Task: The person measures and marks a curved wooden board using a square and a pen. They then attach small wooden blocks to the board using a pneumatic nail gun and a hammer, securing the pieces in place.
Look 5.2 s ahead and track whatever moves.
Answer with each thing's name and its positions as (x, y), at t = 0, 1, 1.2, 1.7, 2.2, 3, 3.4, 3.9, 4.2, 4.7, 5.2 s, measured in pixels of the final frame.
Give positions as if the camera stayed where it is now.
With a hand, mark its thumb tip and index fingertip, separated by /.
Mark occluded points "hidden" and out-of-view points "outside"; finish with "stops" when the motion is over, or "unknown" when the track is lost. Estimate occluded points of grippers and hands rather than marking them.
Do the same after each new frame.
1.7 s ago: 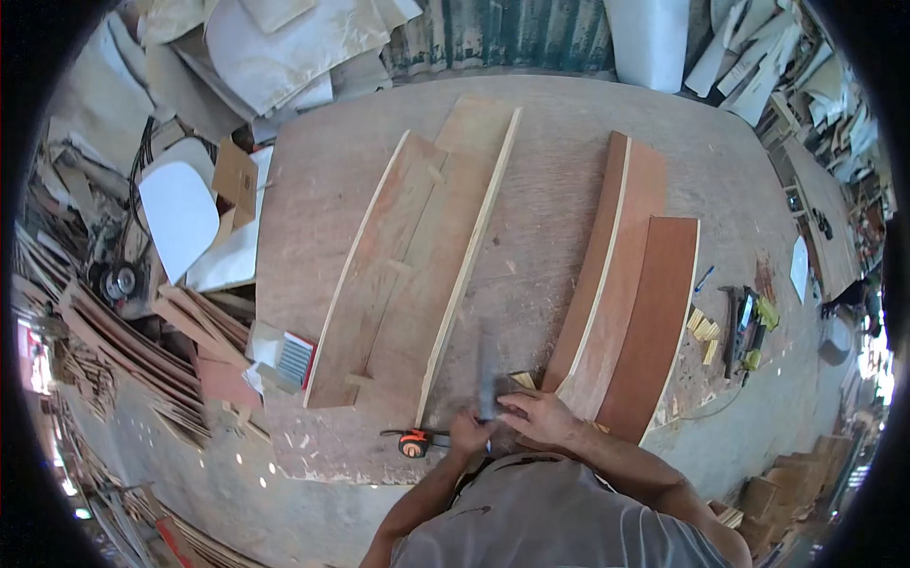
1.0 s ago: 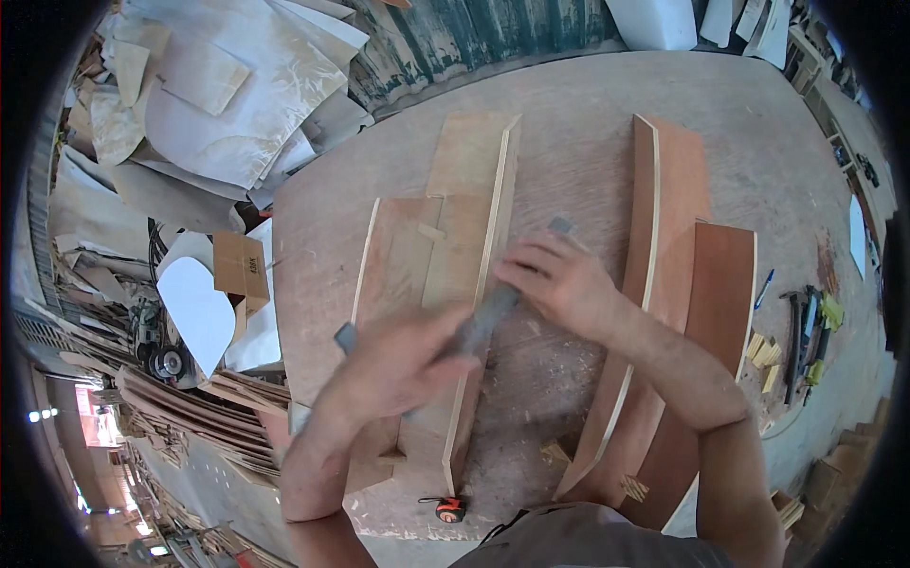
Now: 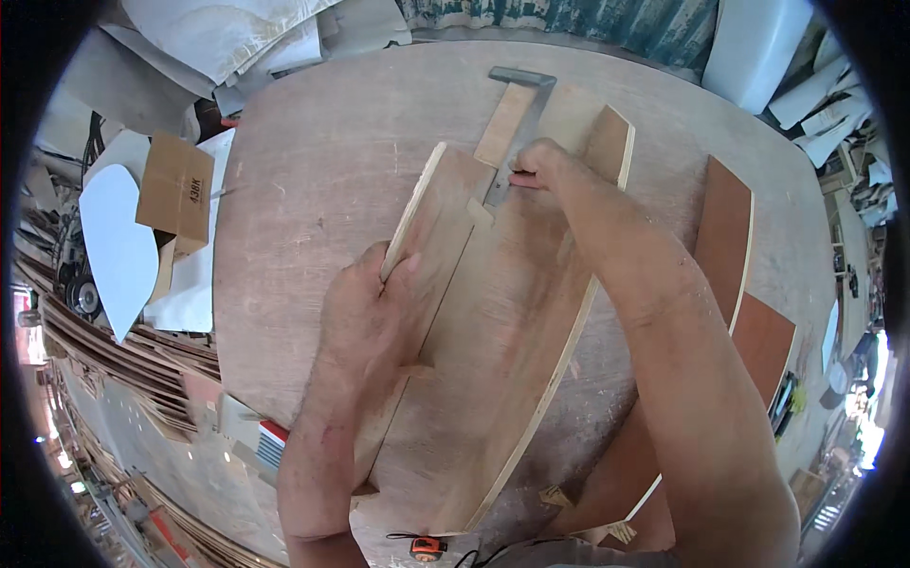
steel try square: (528, 128) (524, 132) (523, 131) (852, 257) (774, 534) (762, 484) (747, 410) (691, 398) (695, 394) (697, 380) (694, 386)
blue pen: (764, 378) (764, 378) (764, 378) (764, 378) (764, 378) (764, 378) (764, 378) (748, 374) (761, 355) (726, 335) (723, 342)
reddish plywood board assembly: (718, 334) (718, 334) (718, 334) (718, 334) (686, 429) (597, 481) (644, 466) stops
left hand: (413, 265)/(404, 261) (412, 265)/(405, 264) (413, 265)/(402, 263) (430, 273)/(402, 240) (667, 544)/(665, 515) outside (686, 480)/(685, 468) (656, 443)/(656, 434) (661, 436)/(657, 431) (674, 414)/(670, 407) (665, 429)/(663, 419)
right hand: (506, 163)/(510, 157) (503, 180)/(507, 183) (505, 172)/(509, 174) (817, 347)/(804, 348) (763, 529)/(761, 526) (736, 500)/(730, 498) (717, 465)/(711, 455) (756, 368)/(753, 356) (756, 371)/(755, 361) (711, 346)/(732, 325) (708, 354)/(719, 338)

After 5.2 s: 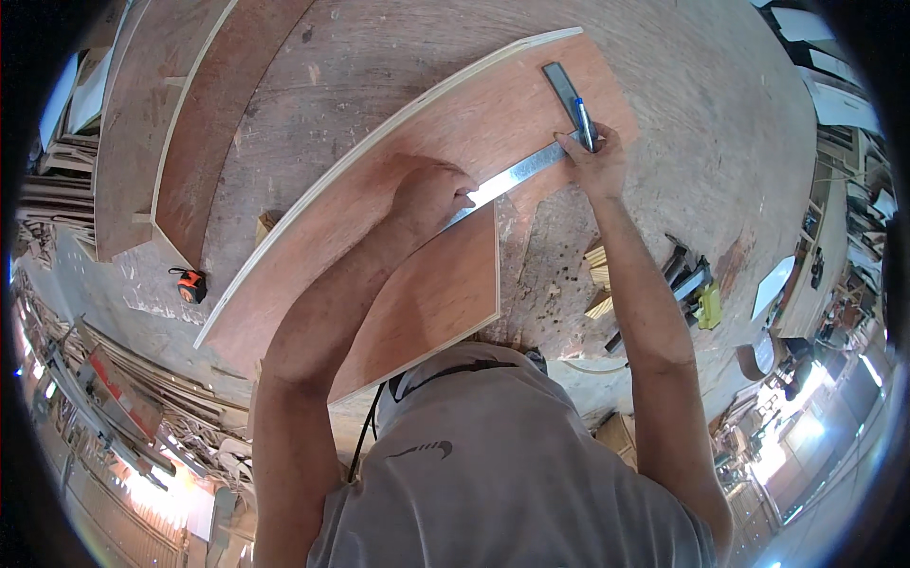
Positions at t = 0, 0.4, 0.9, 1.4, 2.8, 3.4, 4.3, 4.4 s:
blue pen: (586, 125) (597, 123) (581, 174) (497, 208) (460, 216) stops
left hand: (469, 206)/(469, 191) (473, 203)/(470, 190) (472, 204)/(473, 192) (460, 204)/(481, 194) (466, 201)/(479, 184) (467, 197)/(478, 183) (449, 207)/(481, 184) (447, 208)/(482, 183)
right hand: (561, 135)/(590, 129) (572, 126)/(591, 130) (551, 160)/(542, 173) (466, 223)/(467, 214) (448, 226)/(445, 218) (436, 227)/(436, 217) (443, 229)/(451, 220) (443, 231)/(450, 221)

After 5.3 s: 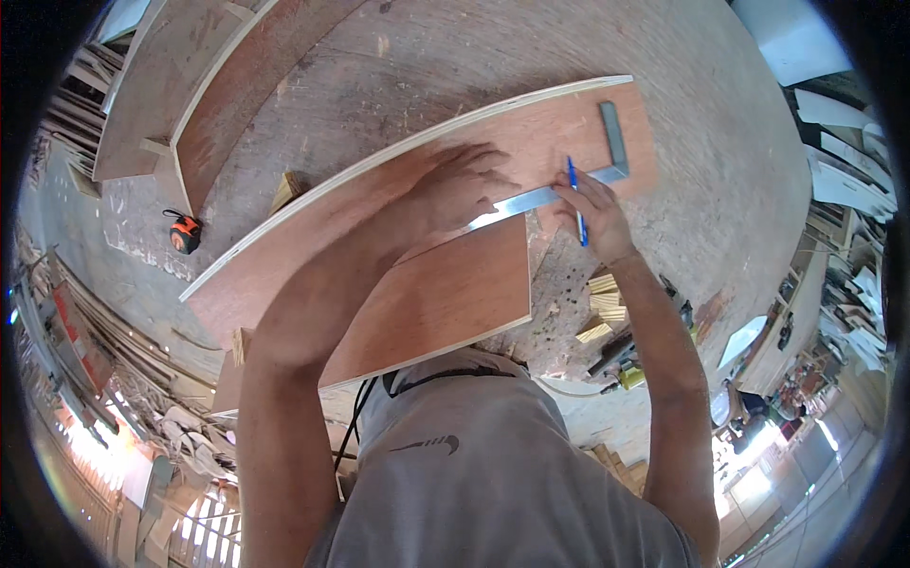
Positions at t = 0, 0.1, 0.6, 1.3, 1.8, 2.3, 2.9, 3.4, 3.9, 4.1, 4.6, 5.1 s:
steel try square: (547, 195) (565, 198) (664, 173) stops
blue pen: (577, 202) (602, 198) (667, 235) (662, 251) stops
triangular wooden block: hidden hidden hidden (559, 259) (451, 245) (449, 248) (446, 248) (449, 246) (445, 249) (442, 248) (441, 253) (445, 257)
left hand: (489, 213)/(514, 193) (459, 212)/(476, 184) (412, 355)/(423, 314) (464, 302)/(461, 266) (445, 233)/(447, 215) (439, 257)/(439, 238) (434, 271)/(438, 242) (446, 268)/(441, 239) (447, 269)/(433, 253) (449, 261)/(429, 252) (442, 261)/(433, 249) (440, 263)/(436, 248)
right hand: (565, 212)/(563, 187) (586, 212)/(587, 189) (654, 236)/(672, 213) (577, 255)/(567, 224) (541, 221)/(533, 214) (565, 286)/(556, 284) (549, 287)/(540, 283) (543, 287)/(535, 285) (548, 285)/(536, 286) stops

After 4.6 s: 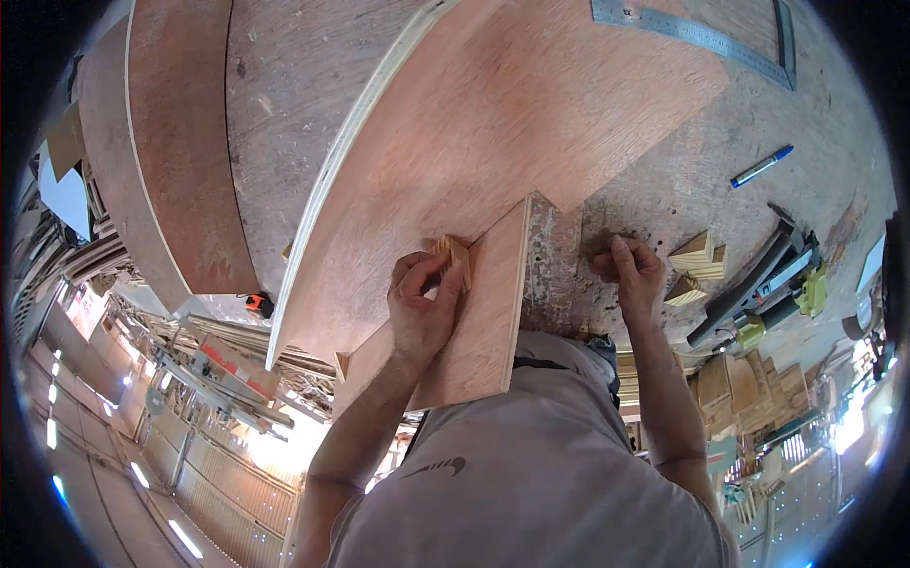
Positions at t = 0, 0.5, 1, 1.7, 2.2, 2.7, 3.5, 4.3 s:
triangular wooden block: (454, 260) (460, 262) (464, 259) (465, 257) (465, 255) (462, 255) (464, 257) (470, 248)
left hand: (455, 271)/(446, 257) (456, 273)/(447, 256) (459, 282)/(453, 256) (466, 289)/(457, 259) (467, 288)/(459, 256) (468, 286)/(451, 255) (462, 279)/(455, 254) (458, 257)/(457, 243)
right hand: (617, 239)/(606, 244) (619, 238)/(608, 245) (589, 251)/(581, 250) (506, 308)/(498, 271) (511, 304)/(501, 269) (504, 301)/(497, 269) (505, 298)/(497, 262) (543, 258)/(518, 234)

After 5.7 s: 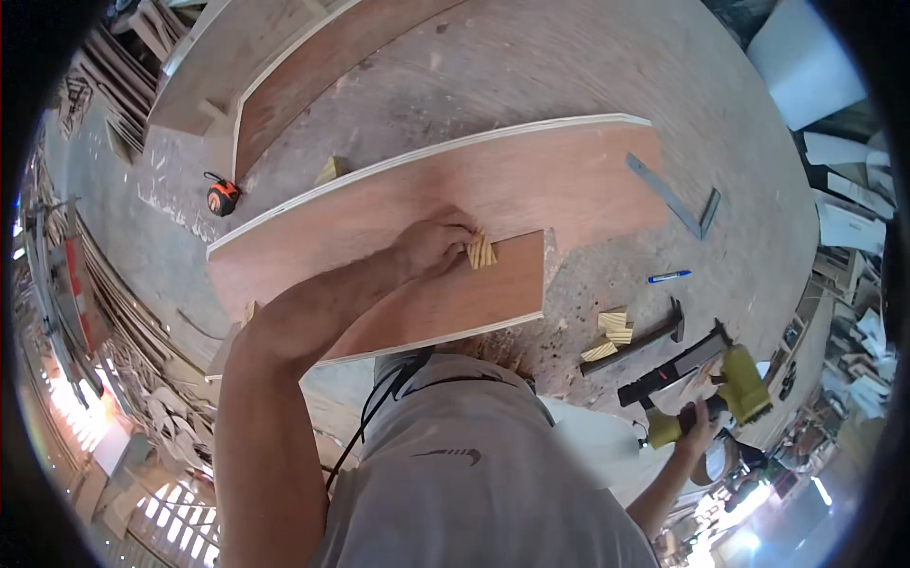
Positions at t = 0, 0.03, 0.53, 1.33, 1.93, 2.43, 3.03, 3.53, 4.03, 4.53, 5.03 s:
triangular wooden block: (481, 250) (482, 252) (501, 254) (501, 256) (500, 256) (492, 249) (490, 254) (489, 254) (487, 253) stops
green pneumatic nail gun: (711, 386) (721, 385) (618, 207) (542, 197) (536, 200) (571, 190) (556, 198) (553, 197) (544, 196) (539, 196) (550, 195)
left hand: (459, 246)/(473, 241) (461, 247)/(475, 242) (477, 249)/(494, 246) (481, 248)/(493, 243) (477, 251)/(488, 246) (469, 238)/(481, 221) (493, 226)/(489, 230) (493, 225)/(497, 226) (482, 221)/(492, 221) (478, 225)/(482, 232) (463, 226)/(469, 213)
right hand: (699, 399)/(704, 396) (710, 400)/(716, 396) (637, 256)/(639, 225) (557, 235)/(552, 211) (547, 237)/(542, 213) (589, 234)/(573, 194) (570, 236)/(560, 212) (562, 231)/(552, 203) (558, 235)/(550, 214) (553, 237)/(551, 216) (560, 234)/(553, 206)

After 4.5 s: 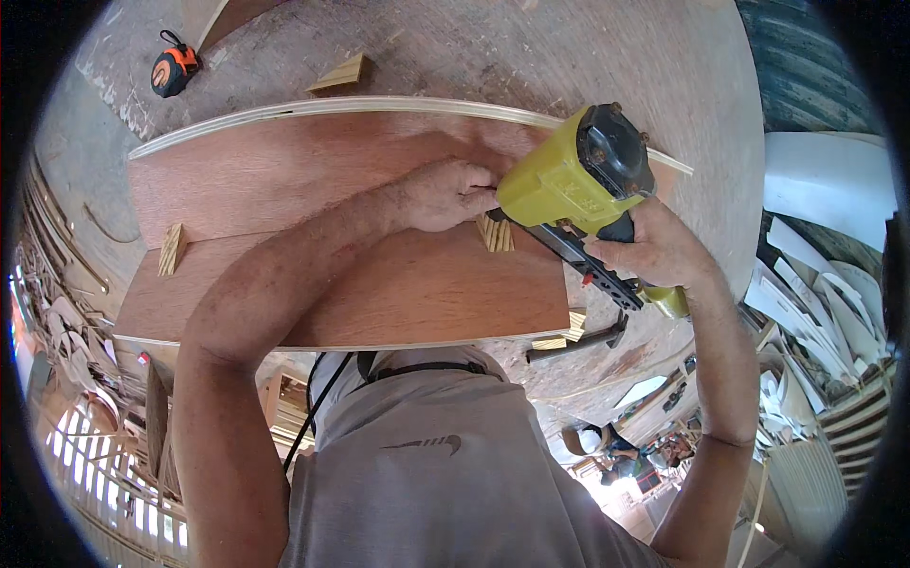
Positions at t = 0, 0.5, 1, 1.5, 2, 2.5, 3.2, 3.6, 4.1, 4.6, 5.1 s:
reddish plywood board assembly: (381, 226) (381, 226) (402, 194) (467, 190) (439, 155) (472, 182) (473, 175) (500, 204) stops
green pneumatic nail gun: (583, 199) (600, 206) (611, 372) (556, 402) (536, 389) (535, 388) (550, 386) (565, 436) (525, 430) (561, 401) (594, 374)
left hand: (501, 200)/(493, 204) (497, 201)/(498, 184) (395, 315)/(427, 276) (437, 246)/(422, 231) (422, 123)/(391, 96) (497, 269)/(549, 224) (479, 300)/(515, 266) outside (622, 27)/(591, 23) (509, 337)/(518, 314) (533, 315)/(546, 282)
right hand: (592, 252)/(589, 224) (606, 255)/(600, 219) (606, 376)/(609, 365) (559, 405)/(558, 396) (548, 394)/(545, 386) (546, 393)/(544, 383) (558, 386)/(554, 383) (564, 440)/(566, 434) (492, 434)/(508, 425) (535, 416)/(556, 395) (564, 396)/(583, 372)

